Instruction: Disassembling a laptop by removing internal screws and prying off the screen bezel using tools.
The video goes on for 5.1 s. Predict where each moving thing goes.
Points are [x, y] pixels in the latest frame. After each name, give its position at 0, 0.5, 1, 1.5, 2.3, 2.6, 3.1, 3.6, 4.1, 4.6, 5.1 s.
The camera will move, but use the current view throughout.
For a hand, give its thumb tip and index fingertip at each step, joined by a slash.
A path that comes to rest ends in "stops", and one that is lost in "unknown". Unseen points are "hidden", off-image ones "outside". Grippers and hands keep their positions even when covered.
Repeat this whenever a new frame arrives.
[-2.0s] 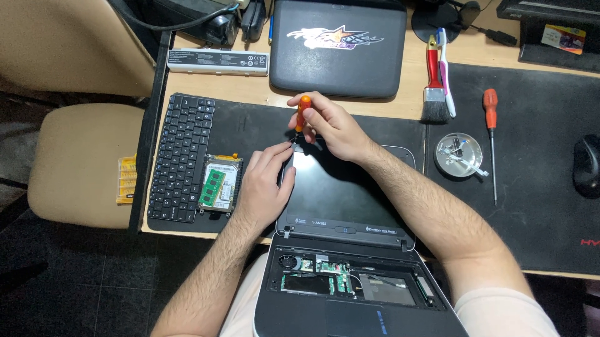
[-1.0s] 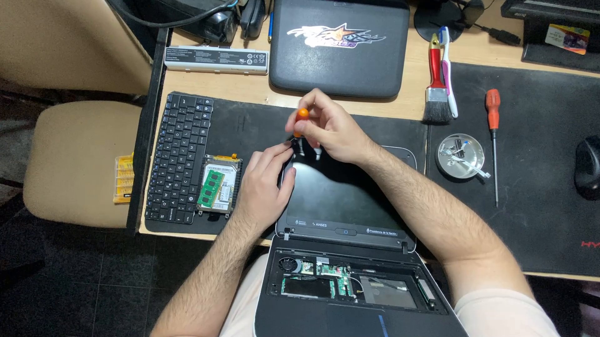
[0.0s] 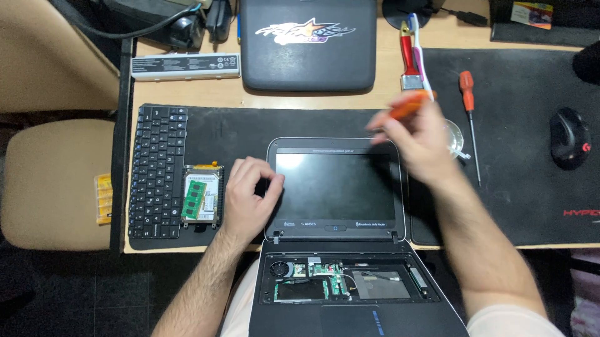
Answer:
orange and yellow screwdriver: [403, 110] [487, 136] [491, 145] [471, 148] [281, 218] [281, 223] [272, 233] [275, 227] [280, 227] [274, 230] [271, 229]
right hand: [387, 122]/[389, 105] [470, 127]/[469, 130] [471, 133]/[466, 142] [446, 147]/[441, 146] [282, 225]/[267, 207] [282, 230]/[269, 216] [277, 230]/[253, 237] [274, 228]/[266, 229] [272, 238]/[266, 232] [271, 229]/[261, 236] [272, 221]/[253, 230]

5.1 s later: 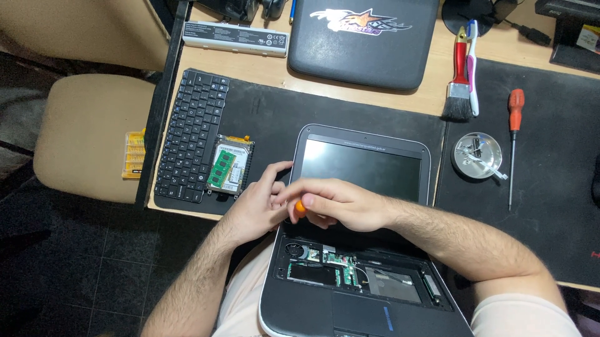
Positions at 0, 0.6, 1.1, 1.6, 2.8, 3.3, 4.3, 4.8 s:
orange and yellow screwdriver: [300, 208] [299, 210] [313, 191] [522, 165] [442, 231] [441, 234] [449, 247] [441, 240]
left hand: [292, 208]/[292, 167] [290, 209]/[293, 168] [295, 205]/[292, 170] [294, 188]/[294, 177] [301, 181]/[302, 180] stops
right hand: [303, 200]/[282, 206] [301, 206]/[283, 211] [310, 191]/[294, 181] [496, 160]/[503, 158] [423, 236]/[448, 210] [424, 237]/[444, 215] [457, 252]/[442, 237] [455, 242]/[432, 240]

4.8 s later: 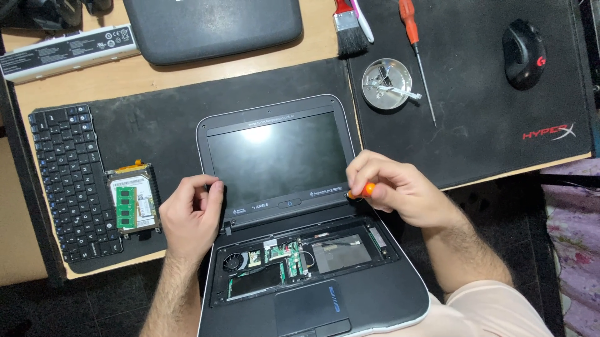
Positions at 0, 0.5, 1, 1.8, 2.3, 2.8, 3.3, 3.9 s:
orange and yellow screwdriver: [363, 191] [367, 184] [359, 194] [426, 84] [428, 74] [371, 72] [384, 74] [364, 75]
round metal screw dish: [386, 84] [386, 84] [386, 84] [386, 84] [386, 84] [380, 84] [387, 83] [399, 70]
left hand: [216, 183]/[216, 182] [216, 183]/[217, 182] [216, 184]/[217, 183] [213, 183]/[213, 181] [201, 179]/[206, 183] [196, 178]/[202, 184] [208, 176]/[204, 170] [239, 148]/[223, 117]
right hand: [373, 190]/[357, 192] [384, 185]/[353, 178] [351, 204]/[346, 188] [403, 85]/[403, 83] [404, 78]/[401, 81] [365, 95]/[372, 74] [365, 90]/[377, 74] [348, 82]/[354, 69]

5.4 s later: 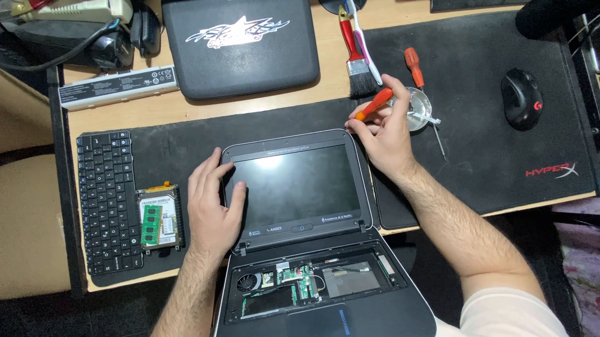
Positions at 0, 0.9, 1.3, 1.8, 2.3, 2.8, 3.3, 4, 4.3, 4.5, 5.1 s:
orange and yellow screwdriver: [371, 106] [362, 107] [363, 101] [294, 114] [217, 115] [214, 131] [216, 125] [212, 135] [199, 124] [196, 126] [220, 97]
left hand: [241, 182]/[232, 164] [235, 183]/[224, 164] [235, 183]/[223, 165] [230, 182]/[221, 164] stops
right hand: [354, 121]/[388, 76] [351, 122]/[370, 79] [351, 119]/[373, 66] [287, 137]/[289, 80] [218, 138]/[193, 83] [218, 145]/[189, 110] [216, 143]/[191, 98] [219, 146]/[187, 116] [212, 145]/[171, 100] [211, 147]/[164, 101] [220, 125]/[196, 68]

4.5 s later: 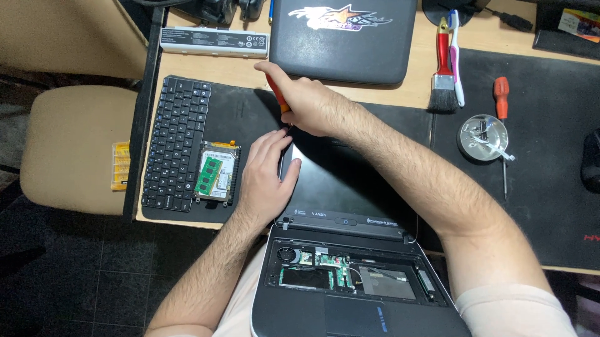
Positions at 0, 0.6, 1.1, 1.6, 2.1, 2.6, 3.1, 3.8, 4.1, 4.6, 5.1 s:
orange and yellow screwdriver: [279, 97] [315, 73] [374, 95] [371, 98] [365, 99] [410, 101] [396, 110] [415, 112] [423, 114] [437, 116] [437, 116]
left hand: [295, 159]/[290, 138] [297, 159]/[292, 136] [317, 144]/[302, 123] [316, 141]/[304, 123] [317, 141]/[304, 124] [319, 142]/[305, 124] [318, 142]/[306, 124] [332, 145]/[325, 130] [332, 143]/[322, 129] [343, 150]/[320, 129] [346, 156]/[309, 132]
right hand: [288, 121]/[261, 66] [306, 102]/[307, 42] [352, 123]/[375, 73] [350, 122]/[370, 77] [346, 124]/[359, 79] [379, 126]/[406, 80] [378, 129]/[391, 90] [424, 130]/[409, 96] [387, 142]/[391, 123] [368, 150]/[384, 134] [361, 154]/[393, 140]

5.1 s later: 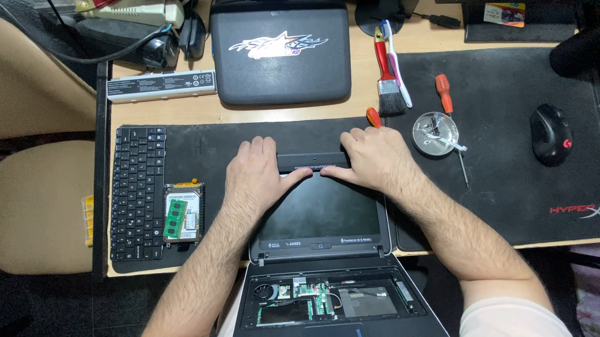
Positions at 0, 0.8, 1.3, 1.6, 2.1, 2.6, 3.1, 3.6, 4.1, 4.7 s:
black laptop screen bezel: [320, 205] [320, 204] [320, 204] [319, 205] [321, 205] [321, 205] [324, 206] [302, 174] [230, 166] [159, 202]
left hand: [310, 174]/[270, 157] [298, 175]/[259, 158] [283, 177]/[248, 163] [262, 196]/[247, 185] [261, 213]/[252, 214] [265, 221]/[248, 219] [263, 230]/[256, 218] [233, 211]/[239, 207] [169, 233]/[160, 213] [121, 256]/[108, 254]
right hand: [323, 170]/[353, 151] [350, 166]/[373, 152] [362, 174]/[380, 151] [369, 189]/[388, 161] [375, 196]/[392, 178] [372, 213]/[392, 190] [379, 228]/[381, 189] [384, 180]/[392, 143] [311, 147]/[309, 114] [217, 160]/[214, 128]

